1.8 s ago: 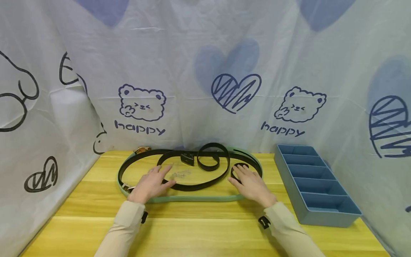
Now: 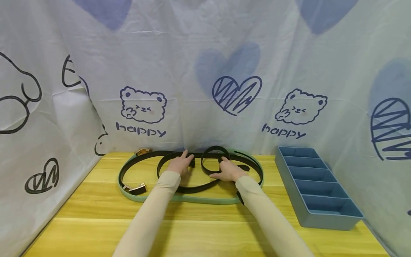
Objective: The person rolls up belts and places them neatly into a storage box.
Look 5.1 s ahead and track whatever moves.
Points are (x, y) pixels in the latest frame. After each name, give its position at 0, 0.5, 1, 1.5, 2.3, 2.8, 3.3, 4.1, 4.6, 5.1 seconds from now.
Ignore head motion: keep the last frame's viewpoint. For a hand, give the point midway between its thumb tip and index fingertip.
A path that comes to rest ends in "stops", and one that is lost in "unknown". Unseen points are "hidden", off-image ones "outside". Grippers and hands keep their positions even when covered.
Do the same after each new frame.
black belt with dark buckle: (199, 188) (198, 185) (197, 177) (194, 178) (195, 205) (193, 204) (193, 207) (192, 205) (193, 206) (192, 209)
left hand: (190, 161) (189, 162) (186, 163) (168, 149) (141, 170) (117, 175) (117, 173) (116, 169) (117, 166) (146, 162)
right hand: (214, 175) (216, 177) (216, 173) (221, 173) (243, 195) (244, 199) (245, 202) (241, 203) stops

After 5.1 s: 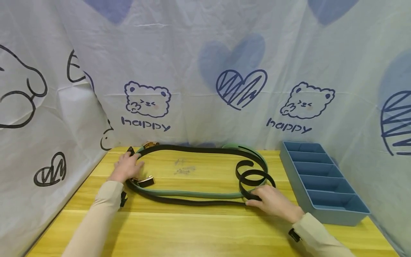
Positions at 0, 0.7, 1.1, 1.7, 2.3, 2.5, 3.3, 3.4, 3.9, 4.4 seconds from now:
black belt with dark buckle: (196, 203) (210, 205) (208, 202) (206, 196) (220, 198) (187, 195) (196, 199) stops
left hand: (151, 157) (202, 204) (197, 201) (194, 196) (212, 192) (225, 194) (254, 195) stops
right hand: (246, 200) (251, 188) (257, 188) (263, 181) (257, 183) (255, 182) (261, 192) (261, 191) (257, 184) (255, 183)

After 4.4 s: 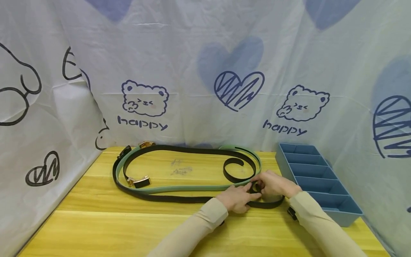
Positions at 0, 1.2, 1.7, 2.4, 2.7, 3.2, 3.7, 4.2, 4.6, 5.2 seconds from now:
left hand: (253, 197) (250, 197) (251, 201) (256, 199) (256, 198) (255, 192) (251, 186) (253, 188) (256, 185) (254, 184)

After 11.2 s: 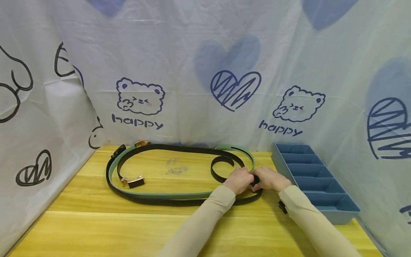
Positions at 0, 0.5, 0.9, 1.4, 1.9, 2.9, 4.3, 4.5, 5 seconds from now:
right hand: (248, 183) (245, 182) (246, 181) (246, 180) (246, 179) (245, 184) (246, 190) (247, 191) (246, 194)

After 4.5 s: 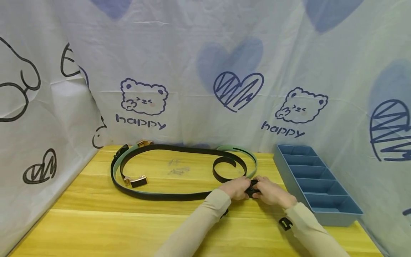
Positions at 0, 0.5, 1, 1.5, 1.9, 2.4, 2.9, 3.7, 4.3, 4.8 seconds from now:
left hand: (246, 189) (248, 192) (246, 194) (244, 195) (240, 196) (240, 196) (243, 196) (241, 196) (238, 195) (234, 199)
right hand: (249, 191) (248, 195) (246, 197) (245, 198) (244, 199) (241, 198) (242, 200) (239, 199) stops

